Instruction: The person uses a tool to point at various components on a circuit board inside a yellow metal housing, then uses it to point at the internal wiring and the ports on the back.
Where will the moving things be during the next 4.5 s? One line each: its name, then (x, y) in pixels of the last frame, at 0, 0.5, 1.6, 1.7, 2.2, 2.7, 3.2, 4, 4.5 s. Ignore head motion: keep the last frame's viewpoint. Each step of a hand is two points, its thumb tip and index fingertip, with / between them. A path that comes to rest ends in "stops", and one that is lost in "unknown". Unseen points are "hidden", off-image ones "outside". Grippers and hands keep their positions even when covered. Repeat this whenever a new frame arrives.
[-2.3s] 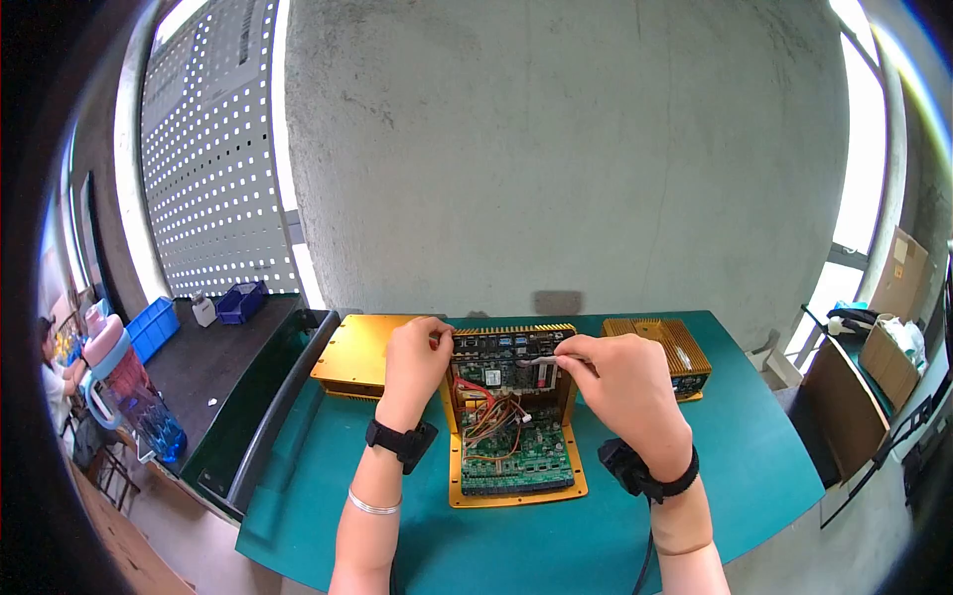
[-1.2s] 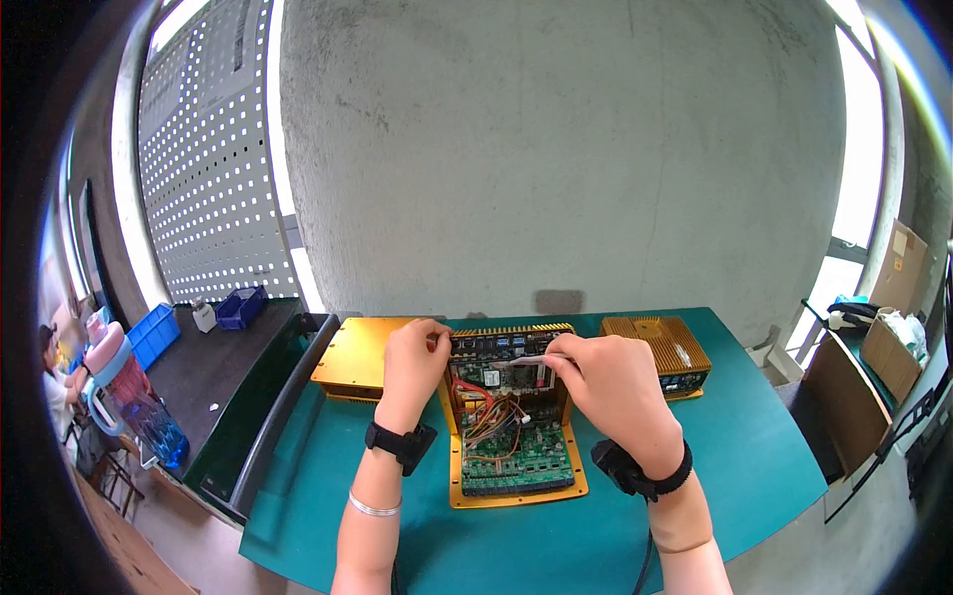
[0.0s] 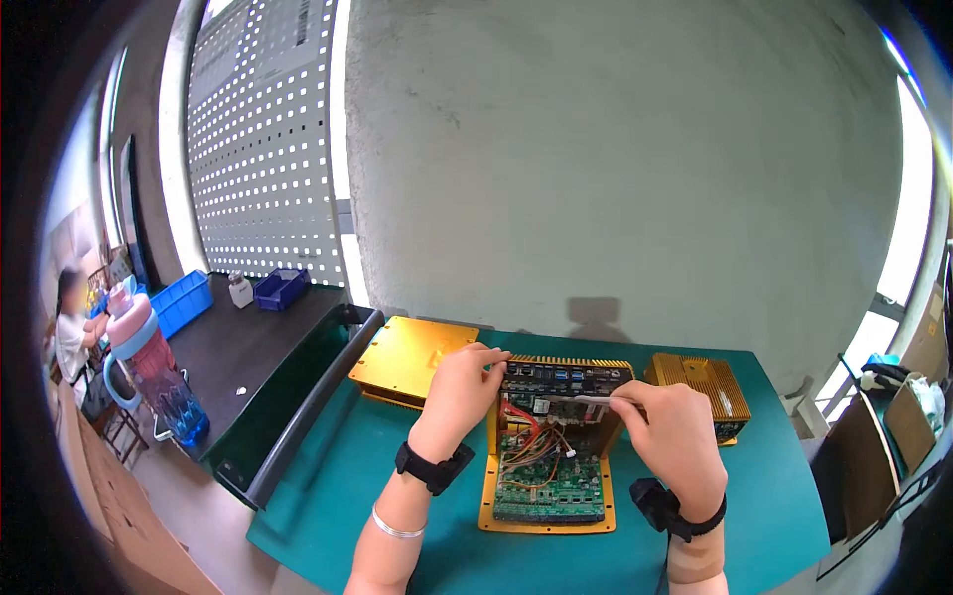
slim gray brush tool: (590, 399) (569, 411) (560, 397) (566, 396) (589, 400) (613, 398) (540, 401) (554, 409) (554, 408)
right hand: (616, 401)/(622, 405) (583, 389)/(589, 388) (556, 378)/(560, 378) (567, 375)/(569, 376) (582, 383)/(587, 383) (623, 371)/(628, 377) (539, 396)/(542, 383) (553, 397)/(558, 393) (547, 391)/(554, 389)

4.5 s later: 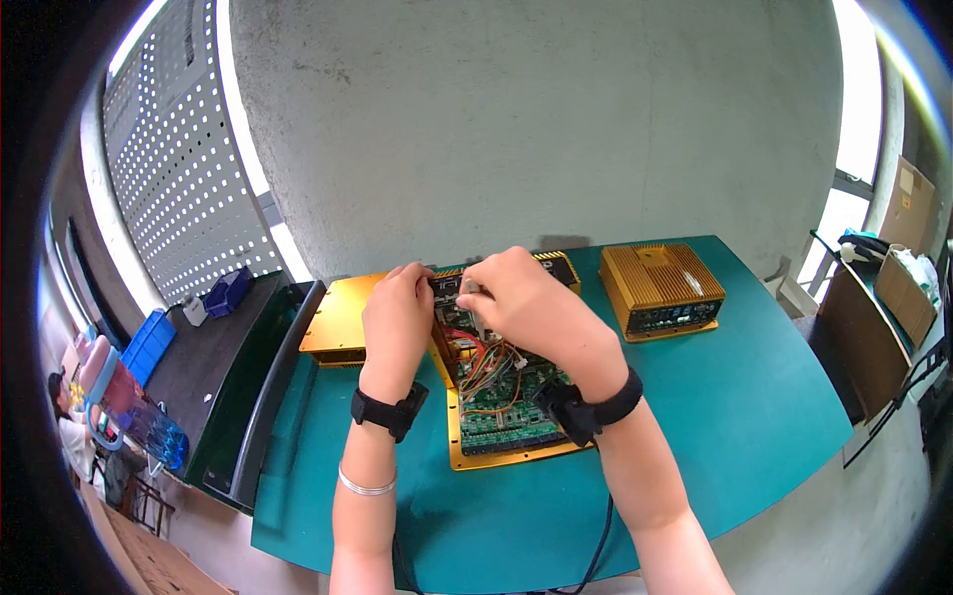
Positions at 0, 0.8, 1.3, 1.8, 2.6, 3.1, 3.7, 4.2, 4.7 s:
slim gray brush tool: (475, 311) (489, 280) (476, 287) (494, 276) (514, 307) (516, 301) (515, 315) (522, 310) (528, 301)
right hand: (459, 292)/(471, 291) (485, 265)/(483, 267) (461, 284)/(449, 280) (487, 267)/(475, 275) (487, 286)/(500, 284) (491, 284)/(498, 283) (495, 271)/(517, 275) (500, 255)/(516, 273) (517, 235)/(518, 266)

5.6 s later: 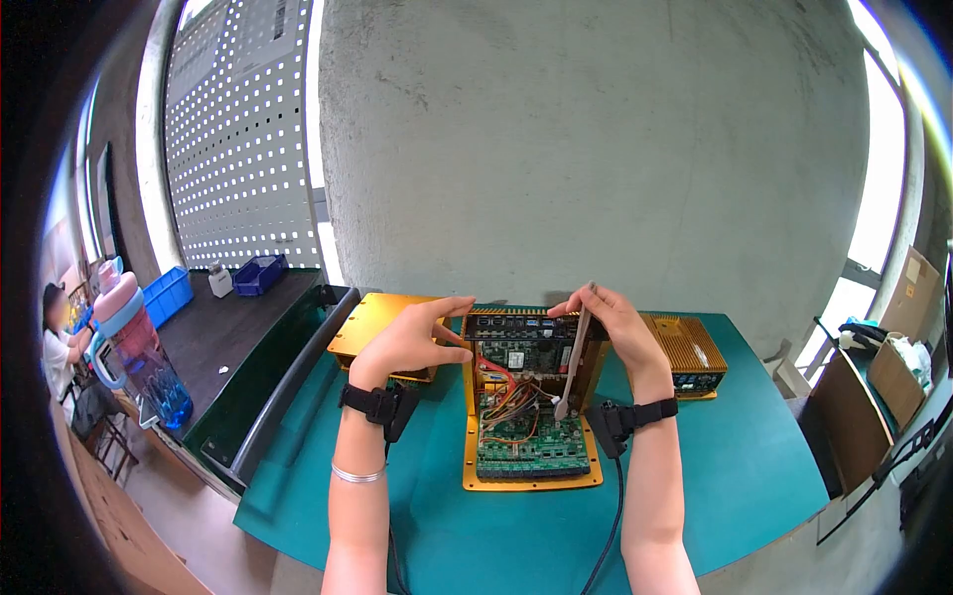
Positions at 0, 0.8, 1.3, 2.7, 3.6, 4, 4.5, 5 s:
slim gray brush tool: (578, 347) (577, 350) (577, 352) (532, 336) (540, 349) (538, 346) (559, 343) (573, 344)
right hand: (582, 285)/(572, 315) (574, 290)/(563, 318) (571, 293)/(564, 318) (537, 329)/(532, 330) (543, 329)/(542, 333) (535, 331)/(537, 336) (555, 326)/(553, 329) (574, 335)/(576, 339)

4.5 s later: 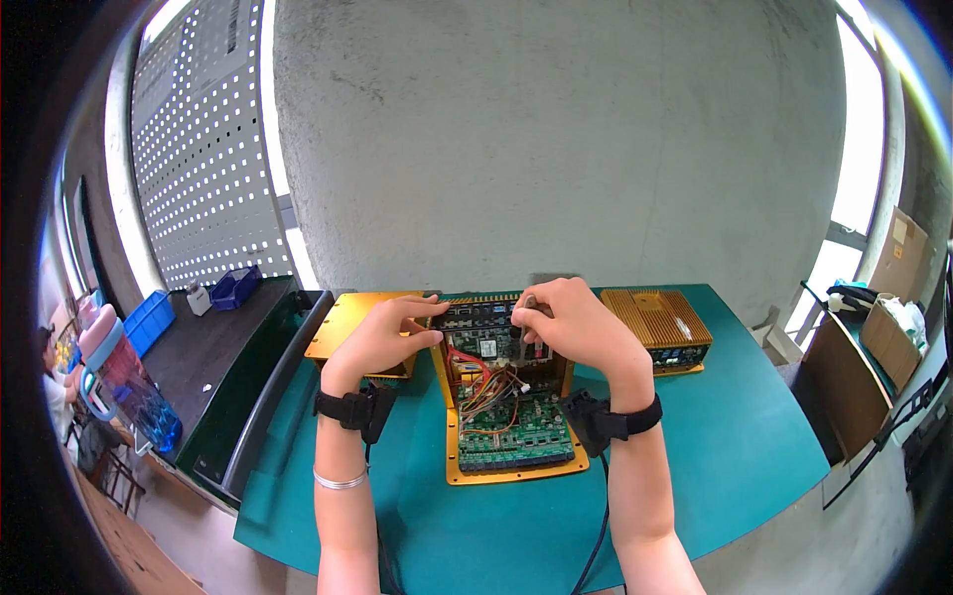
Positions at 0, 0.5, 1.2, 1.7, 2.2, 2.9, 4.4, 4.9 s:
slim gray brush tool: (526, 329) (541, 328) (515, 312) (517, 321) (530, 324) (522, 333) (467, 345) (463, 376)
right hand: (519, 311)/(520, 314) (541, 319)/(544, 322) (514, 299)/(514, 300) (513, 310)/(510, 307) (520, 310)/(521, 307) (514, 317)/(517, 317) (464, 338)/(464, 336) (456, 370)/(462, 373)

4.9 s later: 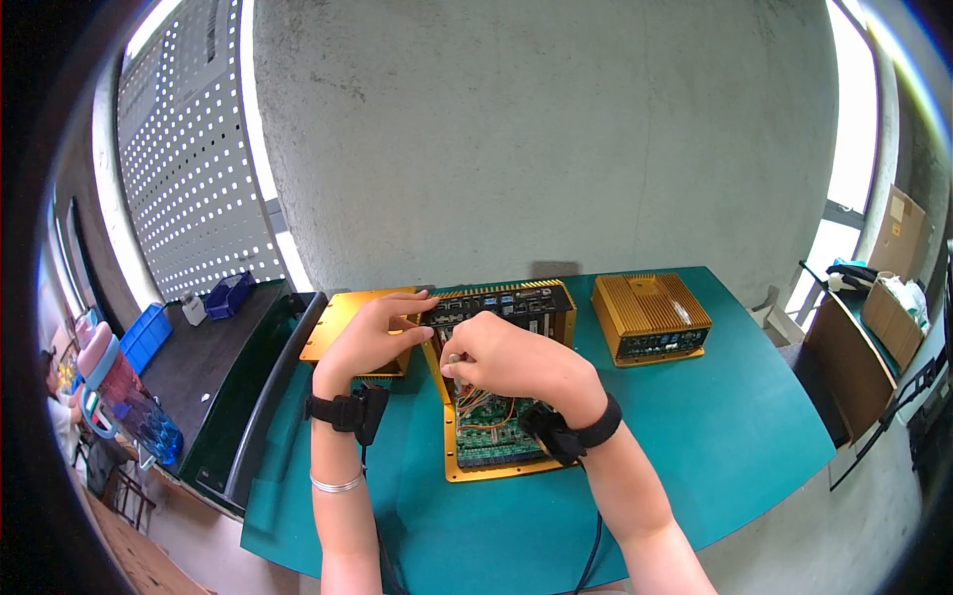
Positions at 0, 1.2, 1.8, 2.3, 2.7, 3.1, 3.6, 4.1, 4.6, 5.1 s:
slim gray brush tool: (454, 372) (454, 356) (459, 317) (485, 327) (480, 317) (480, 315) (477, 318) (466, 321) (481, 309) (492, 327)
right hand: (447, 366)/(454, 369) (445, 344)/(447, 342) (455, 300)/(458, 299) (476, 303)/(480, 308) (469, 287)/(477, 294) (475, 283)/(482, 293) (469, 292)/(475, 298) (457, 291)/(465, 298) (484, 275)/(493, 285) (498, 281)/(503, 296)

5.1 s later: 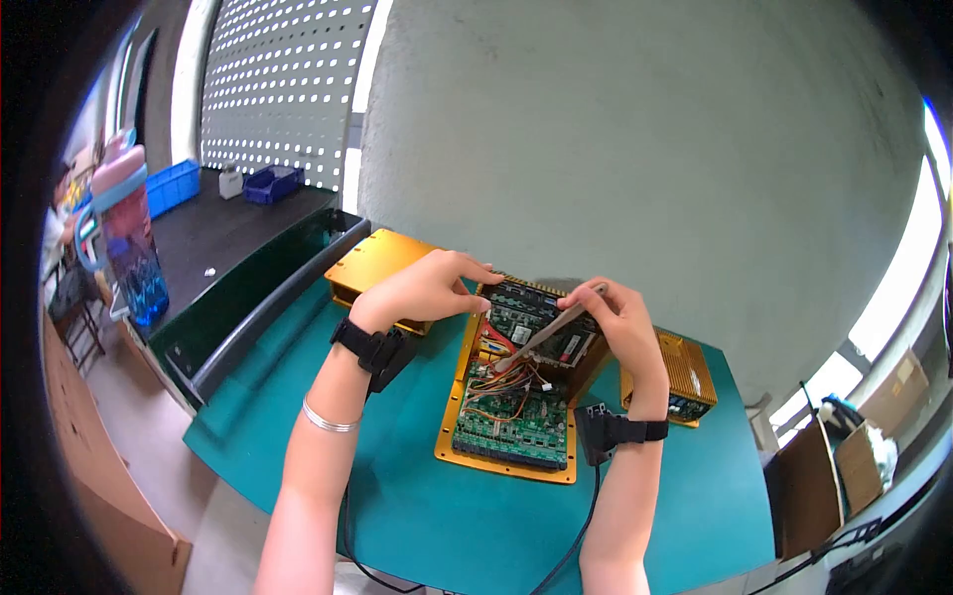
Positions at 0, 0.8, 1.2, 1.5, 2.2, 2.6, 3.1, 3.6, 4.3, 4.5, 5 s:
slim gray brush tool: (551, 327) (554, 333) (568, 323) (551, 337) (551, 330) (545, 336) (512, 351) (514, 355) (565, 337) (565, 331) (555, 330)
right hand: (578, 288)/(571, 303) (580, 294)/(574, 309) (595, 290)/(588, 304) (567, 306)/(562, 315) (564, 293)/(559, 304) (558, 294)/(553, 305) (530, 326)/(525, 327) (531, 328)/(528, 328) (572, 285)/(569, 308) (582, 278)/(575, 301) (584, 274)/(574, 297)

